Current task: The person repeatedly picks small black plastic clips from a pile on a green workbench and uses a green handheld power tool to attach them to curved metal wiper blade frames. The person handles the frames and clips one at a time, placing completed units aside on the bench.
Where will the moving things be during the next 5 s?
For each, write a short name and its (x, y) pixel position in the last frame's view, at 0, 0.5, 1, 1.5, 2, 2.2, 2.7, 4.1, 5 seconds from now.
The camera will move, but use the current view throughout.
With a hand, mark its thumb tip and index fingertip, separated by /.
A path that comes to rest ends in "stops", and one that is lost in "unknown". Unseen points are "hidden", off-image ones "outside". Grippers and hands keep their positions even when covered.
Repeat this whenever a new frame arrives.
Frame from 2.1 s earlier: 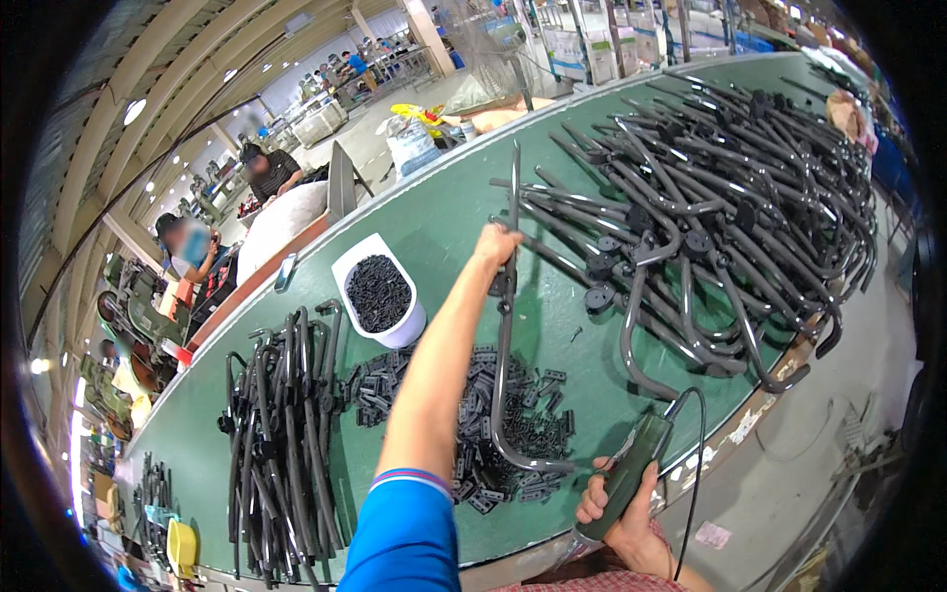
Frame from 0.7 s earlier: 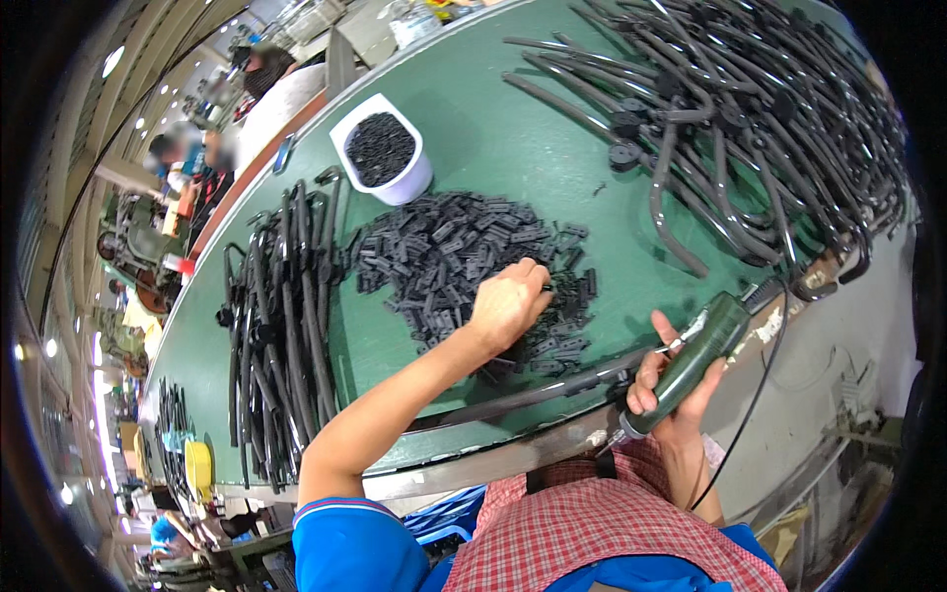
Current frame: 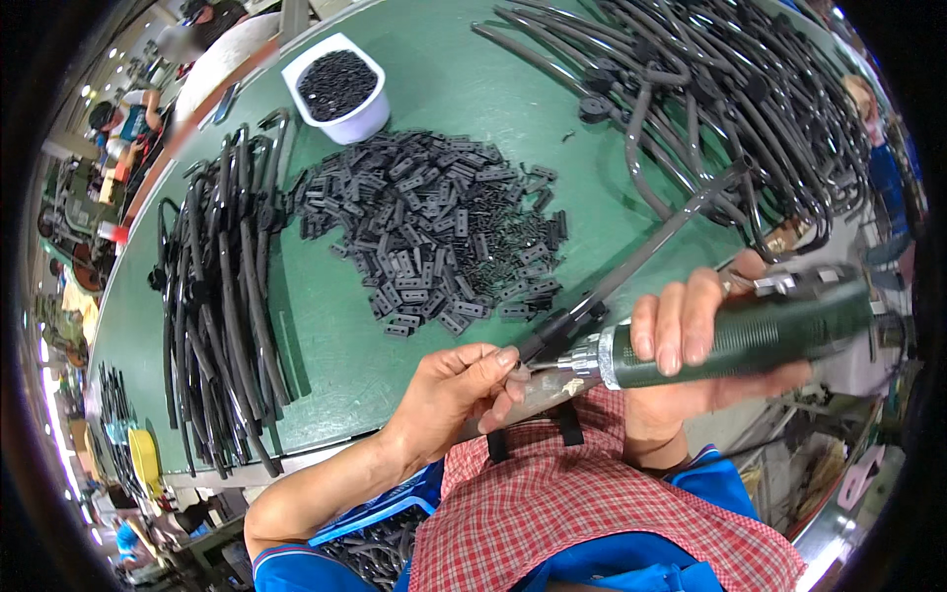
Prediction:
green electric screwdriver: (725, 334) (738, 353) (737, 358) (743, 374) (689, 302) (689, 313) (636, 330) (616, 316) (614, 319)
curved gray metal tube with black hinge: (550, 332) (550, 332) (550, 332) (550, 332) (533, 284) (545, 301) (535, 334) (561, 303) (572, 296)
small black screw: (522, 367) (530, 365) (538, 378) (541, 377) (526, 402) (534, 409) (513, 449) (534, 428) (525, 436)
left hand: (510, 354)/(522, 379) (510, 351)/(529, 360) (526, 362)/(539, 374) (526, 367)/(544, 381) (384, 368)/(374, 345) (393, 383)/(395, 388) (380, 424)/(373, 403) (490, 303)/(476, 295) (458, 352)/(455, 330)
right hand: (809, 383)/(748, 229) (810, 418)/(767, 252) (807, 402)/(766, 256) (806, 428)/(776, 278) (750, 289)/(684, 250) (745, 304)/(680, 268) (689, 316)/(606, 295) (662, 296)/(582, 271) (663, 296)/(579, 274)

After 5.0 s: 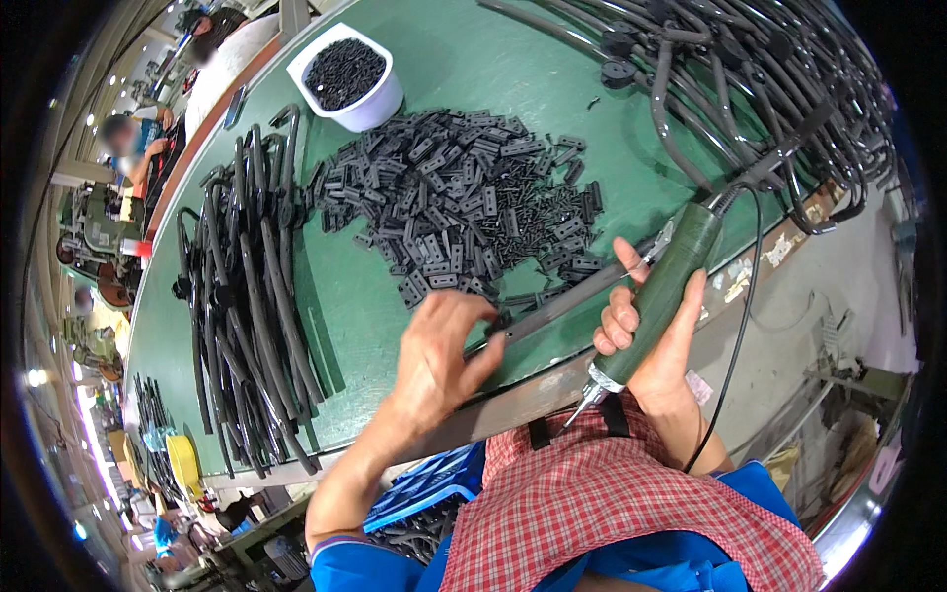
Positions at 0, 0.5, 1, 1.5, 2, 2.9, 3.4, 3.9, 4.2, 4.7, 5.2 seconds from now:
green electric screwdriver: (657, 296) (658, 318) (483, 410) (680, 255) (734, 297) (694, 300) (712, 294) (757, 343) (775, 332) (683, 366) (445, 396)
curved gray metal tube with black hinge: (613, 272) (632, 258) (622, 266) (610, 273) (645, 251) (645, 251) (645, 251) (645, 251) (645, 251) (652, 246) (640, 250)
small black plastic clip: (496, 321) (504, 341) (510, 342) (501, 340) (492, 342) (492, 342) (492, 342) (499, 338) (502, 337) stops
small black screw: (567, 425) (481, 383) hidden hidden hidden hidden hidden hidden hidden hidden hidden
small black screw: hidden hidden hidden hidden hidden hidden hidden (533, 361) (563, 373) (485, 375) (381, 361)
left hand: (493, 339)/(489, 316) (510, 354)/(496, 336) (515, 356)/(502, 340) (515, 354)/(498, 328) (529, 231)/(525, 222) (544, 221)/(532, 215) (512, 211)/(508, 210) (521, 369)/(523, 354) (547, 371)/(564, 358) (501, 357)/(493, 329) (508, 357)/(499, 330)
right hand: (707, 270)/(618, 248) (748, 388)/(596, 227) (476, 432)/(446, 330) (786, 288)/(630, 173) (795, 299)/(700, 246) (758, 298)/(666, 229) (766, 329)/(657, 221) (784, 429)/(663, 249) (835, 386)/(769, 225) (772, 468)/(665, 240) (478, 465)/(413, 313)

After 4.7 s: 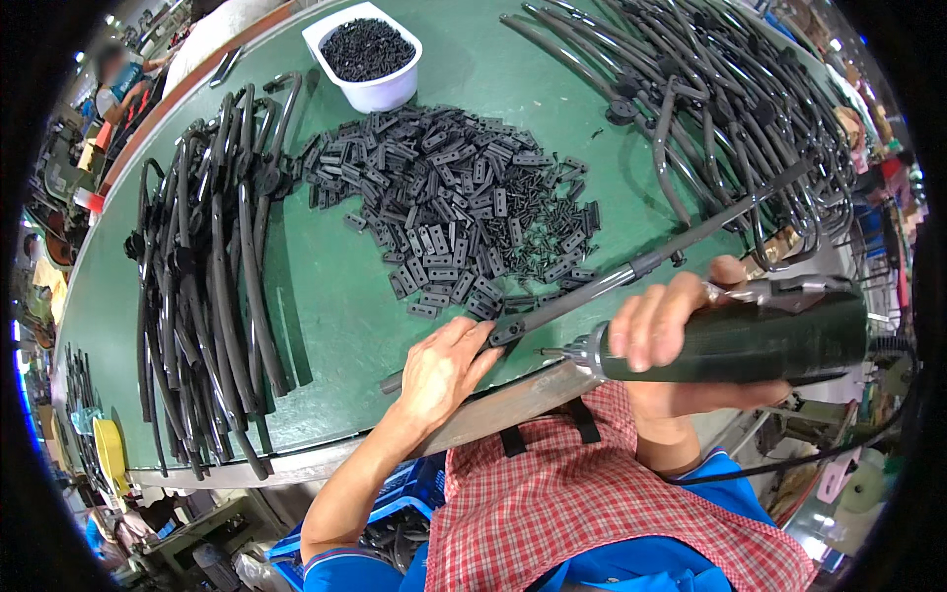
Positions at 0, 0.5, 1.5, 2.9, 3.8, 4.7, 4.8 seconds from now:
green electric screwdriver: (725, 334) (564, 349) (596, 319) (692, 290) (787, 222) (770, 326) (775, 333)
curved gray metal tube with black hinge: hidden hidden hidden hidden (608, 248) (543, 349) (543, 353)
small black screw: (542, 351) (424, 332) hidden hidden hidden hidden hidden
left hand: (496, 354)/(489, 326) (504, 354)/(496, 328) (505, 357)/(497, 330) (540, 64)/(547, 53) (533, 253)/(526, 272) (448, 393)/(446, 370) (447, 399)/(446, 376)
right hand: (787, 412)/(723, 238) (598, 416)/(510, 271) (638, 391)/(520, 258) (716, 296)/(668, 266) (824, 222)/(777, 183) (799, 326)/(775, 296) (805, 334)/(782, 302)

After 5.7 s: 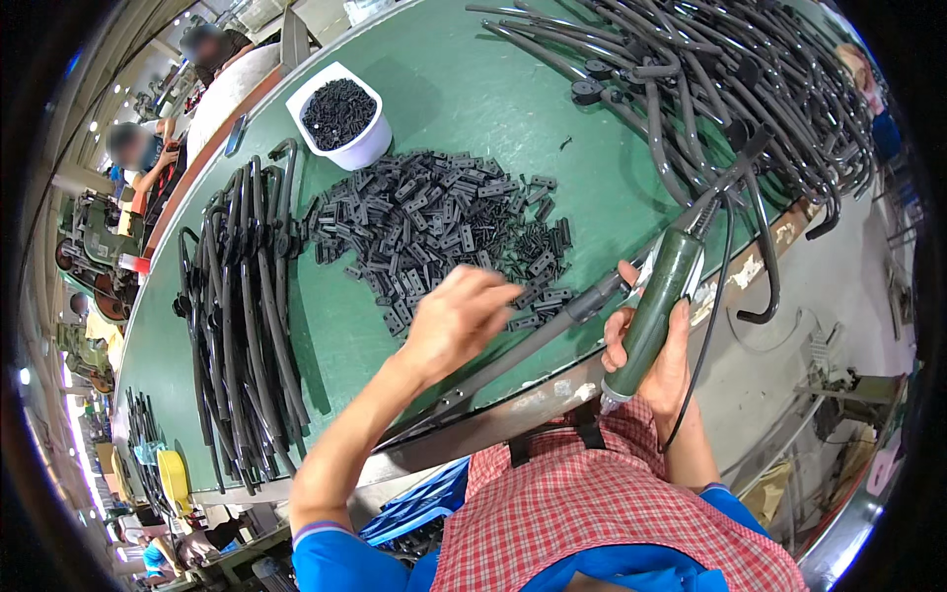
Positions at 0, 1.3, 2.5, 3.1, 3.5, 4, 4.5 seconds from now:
green electric screwdriver: (653, 314) (668, 302) (687, 280) (665, 263) (622, 297) stops
curved gray metal tube with black hinge: (589, 302) (589, 302) (589, 302) (589, 291) (572, 304) stops
small black screw: hidden hidden (527, 349) (544, 372) (516, 417) (525, 414) (531, 416)
left hand: (507, 326)/(519, 297) (528, 267)/(517, 256) (511, 349)/(527, 338) (419, 385)/(405, 350) (430, 388)/(426, 367) (392, 309)/(390, 304) (419, 292)/(405, 278)
right hand: (692, 295)/(626, 268) (704, 290)/(647, 260) (775, 341)/(671, 174) (720, 236)/(647, 201) (667, 267)/(588, 241) (667, 271)/(592, 246) (673, 272)/(592, 246)

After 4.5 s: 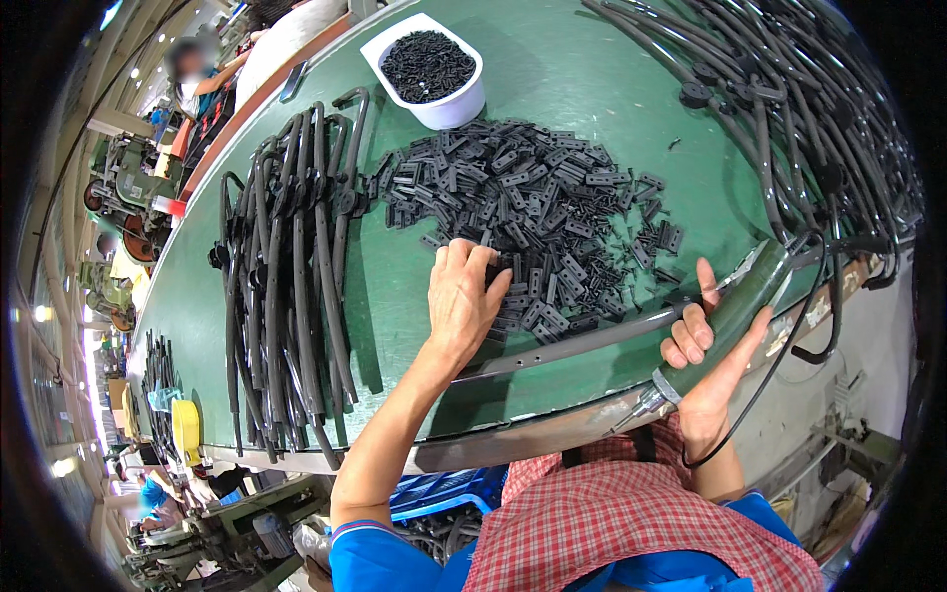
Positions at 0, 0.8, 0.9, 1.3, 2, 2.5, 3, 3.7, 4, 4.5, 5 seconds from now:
green electric screwdriver: (728, 320) (718, 307) (719, 307) (636, 405) (572, 361) (736, 352) (761, 355) (709, 362) (675, 384) (711, 367) (552, 428)
curved gray metal tube with black hinge: (670, 314) (663, 307) (665, 305) (671, 299) (665, 290) (669, 305) (669, 305) (669, 305) (669, 305) (669, 305) (681, 290)
small black plastic clip: (493, 272) (533, 357) (536, 355) (556, 353) (558, 351) (551, 355) (544, 358) hidden hidden hidden (541, 359)
small black screw: (613, 426) (602, 426) (599, 426) (483, 378) hidden hidden hidden hidden hidden hidden hidden
small black screw: hidden hidden hidden hidden hidden hidden hidden (517, 384) (524, 389) (542, 393) (436, 383)
left hand: (505, 275)/(492, 257) (530, 373)/(536, 342) (533, 371)/(538, 341) (543, 368)/(546, 337) (546, 370)/(545, 339) (600, 297)/(608, 281) (621, 239)/(617, 232) (515, 387)/(506, 325) (522, 395)/(522, 339) (542, 409)/(552, 363) (520, 379)/(519, 352)
right hand: (772, 306)/(702, 262) (760, 284)/(691, 253) (764, 286)/(690, 252) (675, 454)/(600, 286) (582, 379)/(496, 297) (788, 369)/(708, 313) (809, 363)/(741, 303) (819, 437)/(709, 205) (783, 483)/(675, 227) (818, 436)/(700, 219) (557, 462)/(520, 326)

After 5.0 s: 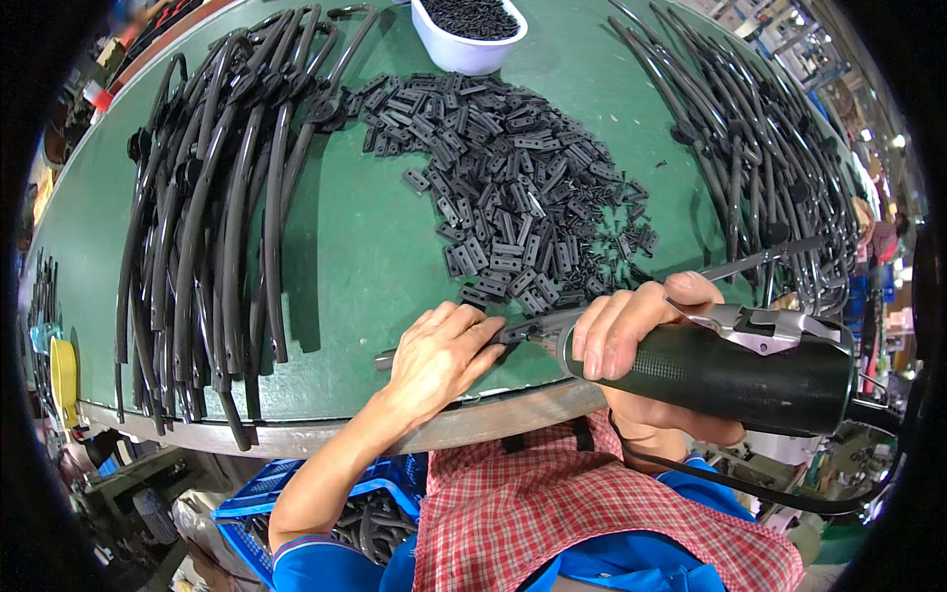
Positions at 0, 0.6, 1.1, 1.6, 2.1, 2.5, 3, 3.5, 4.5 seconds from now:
green electric screwdriver: (713, 370) (675, 274) (721, 339) (713, 329) (707, 327) (725, 332) (785, 370) (723, 343) (807, 361)
curved gray metal tube with black hinge: (651, 290) (573, 325) (637, 220) hidden hidden hidden hidden hidden hidden
curved gray metal tube with black hinge: (685, 132) (685, 132) (685, 132) (685, 132) (670, 131) (675, 195) (570, 362) (652, 317) (657, 316)
small black plastic clip: (513, 333) (520, 337) (482, 298) hidden hidden hidden hidden hidden hidden
left hand: (497, 352)/(499, 322) (503, 355)/(502, 327) (426, 343)/(453, 310) (123, 267)/(118, 237) (648, 105)/(662, 97) (631, 160)/(619, 142) (517, 354)/(514, 339) (611, 342)/(612, 316) (621, 349)/(623, 341)
right hand: (705, 406)/(678, 271) (714, 285)/(608, 231) (753, 344)/(716, 303) (737, 335)/(704, 303) (729, 338)/(690, 299) (744, 347)/(715, 292) (799, 389)/(792, 331) (756, 347)/(710, 298) (827, 414)/(826, 298)

